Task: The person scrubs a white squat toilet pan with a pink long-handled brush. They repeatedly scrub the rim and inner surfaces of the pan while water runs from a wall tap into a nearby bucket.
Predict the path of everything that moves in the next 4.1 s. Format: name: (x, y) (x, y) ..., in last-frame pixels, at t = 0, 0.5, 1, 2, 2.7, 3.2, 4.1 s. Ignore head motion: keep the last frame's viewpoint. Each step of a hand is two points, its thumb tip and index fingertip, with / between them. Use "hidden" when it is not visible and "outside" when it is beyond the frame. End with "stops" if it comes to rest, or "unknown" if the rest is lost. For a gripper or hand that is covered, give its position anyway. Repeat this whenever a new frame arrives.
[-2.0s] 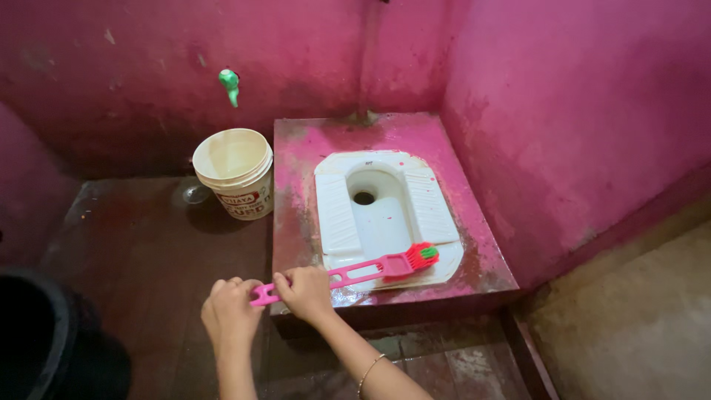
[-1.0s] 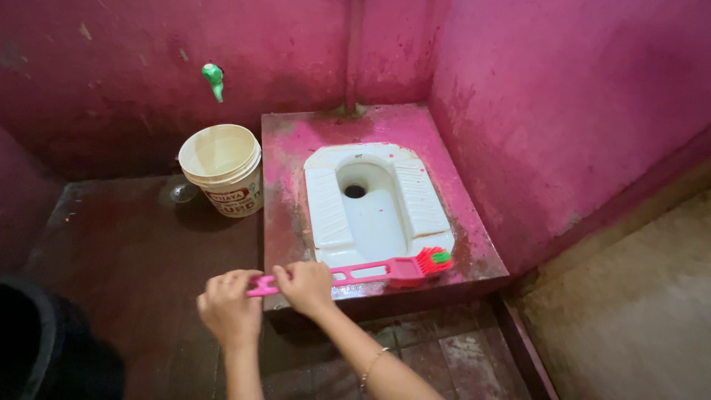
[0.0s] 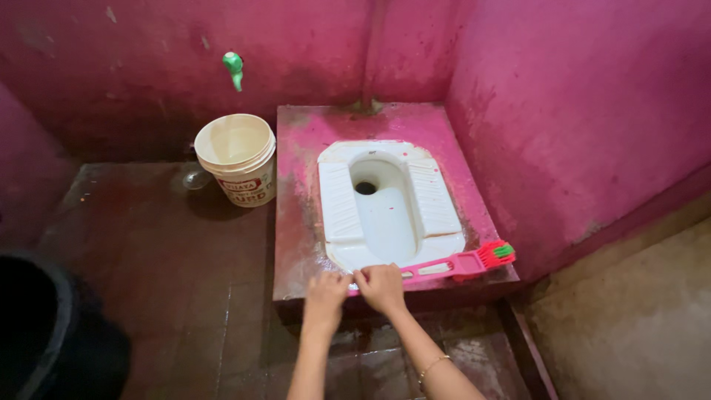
pink long-handled toilet brush: (424, 270) (364, 272) (425, 275) (402, 260) (393, 257) (414, 259) (401, 254)
left hand: (334, 294)/(348, 278) (263, 270)/(274, 262) (339, 302)/(352, 286) (319, 287)/(328, 280) (308, 286)/(321, 270) (340, 290)/(349, 280) (319, 280)/(332, 267)
right hand: (354, 273)/(361, 284) (284, 260)/(292, 274) (356, 282)/(365, 291) (341, 267)/(353, 279) (331, 260)/(344, 272) (357, 272)/(370, 280) (342, 258)/(351, 270)

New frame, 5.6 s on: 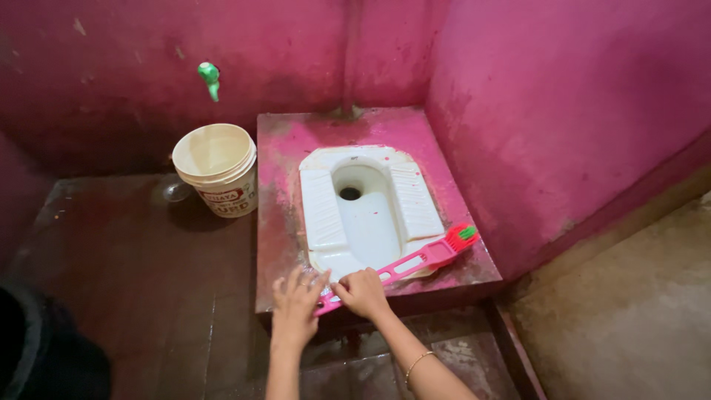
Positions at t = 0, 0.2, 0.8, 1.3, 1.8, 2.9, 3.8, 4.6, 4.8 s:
pink long-handled toilet brush: (396, 270) (374, 267) (389, 283) (354, 281) (401, 268) (365, 268) (368, 273) (368, 272) (362, 277)
left hand: (312, 307)/(328, 268) (286, 291)/(296, 250) (312, 317)/(306, 308) (272, 317)/(264, 308) (342, 317)/(334, 309) (293, 304)/(291, 282) (295, 305)/(290, 286) (290, 302)/(291, 280) (273, 304)/(280, 289)
right hand: (332, 284)/(345, 293) (312, 269)/(322, 284) (311, 293)/(324, 304) (296, 284)/(308, 295) (356, 280)/(369, 289) (317, 269)/(330, 282) (318, 272)/(329, 284) (317, 270)/(327, 280) (307, 278)/(320, 289)

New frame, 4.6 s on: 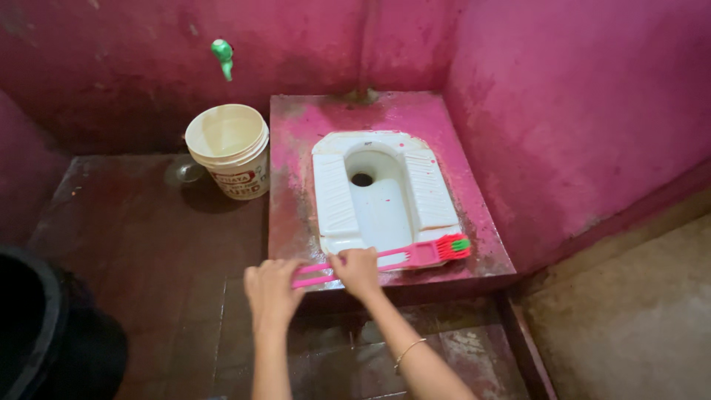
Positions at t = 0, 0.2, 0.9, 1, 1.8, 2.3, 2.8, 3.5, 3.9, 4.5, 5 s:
pink long-handled toilet brush: (380, 261) (373, 266) (376, 262) (391, 263) (406, 263) (381, 263) (373, 256) (366, 258) (401, 262) (366, 265) (386, 261)
left hand: (301, 288)/(303, 266) (284, 289)/(291, 274) (293, 281)/(295, 268) (312, 293)/(318, 275) (332, 302)/(340, 289) (298, 296)/(303, 283) (294, 283)/(298, 271) (284, 282)/(287, 271) (324, 302)/(329, 289) (282, 309)/(283, 288) (302, 295)/(308, 279)
right hand: (329, 257)/(338, 267) (319, 264)/(331, 276) (324, 256)/(334, 270) (341, 264)/(353, 277) (360, 272)/(372, 282) (329, 265)/(340, 277) (325, 257)/(335, 269) (317, 257)/(327, 270) (352, 271)/(363, 280) (314, 271)/(327, 281) (335, 266)/(344, 276)

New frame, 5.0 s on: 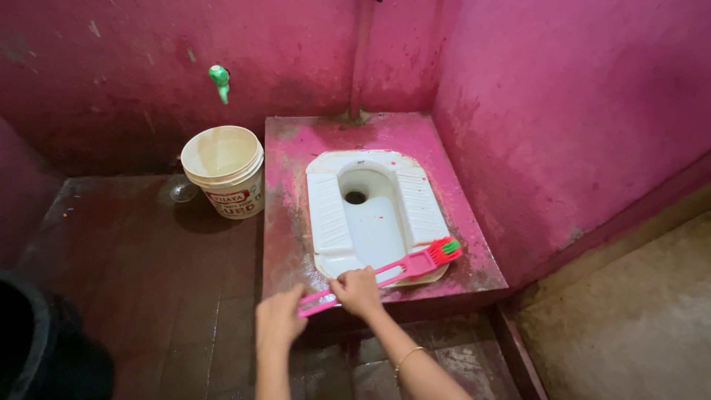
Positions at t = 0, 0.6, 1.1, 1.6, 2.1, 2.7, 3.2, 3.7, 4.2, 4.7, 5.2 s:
pink long-handled toilet brush: (380, 277) (401, 275) (361, 280) (383, 273) (395, 278) (367, 274) (382, 271) (409, 275) (369, 271) (392, 271) (398, 277)
left hand: (298, 313)/(303, 297) (328, 311)/(336, 304) (270, 309)/(283, 296) (305, 296)/(315, 288) (325, 314)/(335, 307) (281, 302)/(295, 286) (301, 306)/(317, 286) (336, 321)/(347, 305) (284, 306)/(296, 284) (312, 310)/(327, 289) (315, 318)/(331, 299)
right hand: (330, 282)/(339, 292) (354, 285)/(366, 296) (306, 284)/(317, 297) (333, 274)/(342, 286) (345, 291)/(358, 299) (315, 276)/(327, 289) (333, 275)/(343, 286) (360, 291)/(374, 300) (317, 274)/(326, 287) (342, 277)/(353, 287) (346, 286)/(358, 296)

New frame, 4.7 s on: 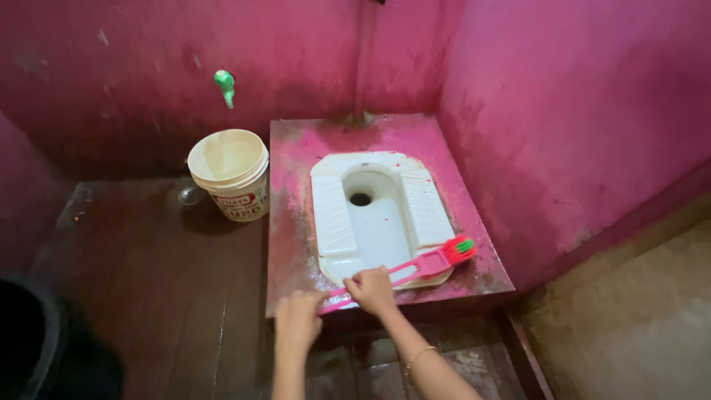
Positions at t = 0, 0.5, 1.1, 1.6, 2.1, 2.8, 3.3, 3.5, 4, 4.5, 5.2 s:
pink long-handled toilet brush: (394, 274) (400, 281) (333, 293) (399, 276) (400, 273) (413, 277) (411, 264) (427, 259) (443, 260) (445, 252) (463, 261)
left hand: (314, 314)/(329, 293) (317, 321)/(333, 303) (238, 318)/(249, 296) (319, 314)/(337, 293) (320, 311)/(337, 290) (337, 325)/(352, 302) (374, 334)/(373, 307) (413, 329)/(403, 302) (444, 336)/(426, 290) (460, 334)/(448, 300) (480, 352)/(466, 316)
right hand: (344, 281)/(355, 291) (348, 289)/(361, 300) (279, 291)/(293, 305) (353, 281)/(363, 294) (351, 280)/(364, 290) (363, 290)/(374, 298) (394, 281)/(415, 256) (406, 296)/(421, 285) (440, 284)/(454, 263) (445, 282)/(459, 258) (464, 311)/(480, 286)

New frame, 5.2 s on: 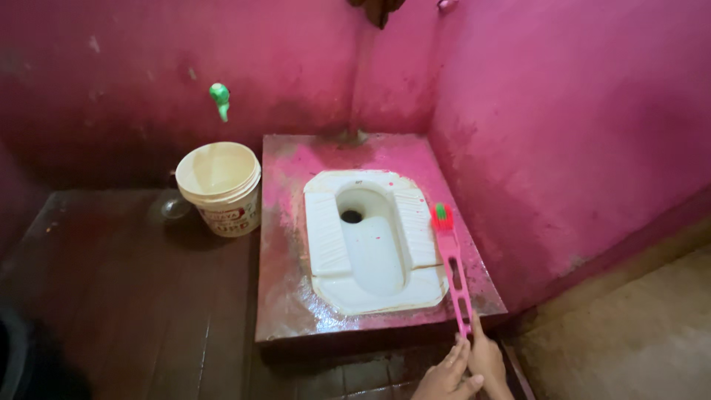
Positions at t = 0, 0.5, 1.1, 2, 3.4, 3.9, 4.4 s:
pink long-handled toilet brush: (457, 283) (448, 297) (437, 274) (453, 290) (414, 272) (444, 273) (422, 286)
left hand: (480, 380)/(463, 341) (456, 355)/(442, 329) (442, 344)/(425, 312) (463, 368)/(455, 341) (424, 335)/(414, 324) (456, 355)/(451, 343) (418, 375)/(406, 361)
right hand: (458, 334)/(474, 309) (454, 366)/(467, 331) (431, 300)/(448, 280) (458, 350)/(473, 325) (411, 305)/(428, 283) (440, 299)/(454, 282) (403, 321)/(411, 318)

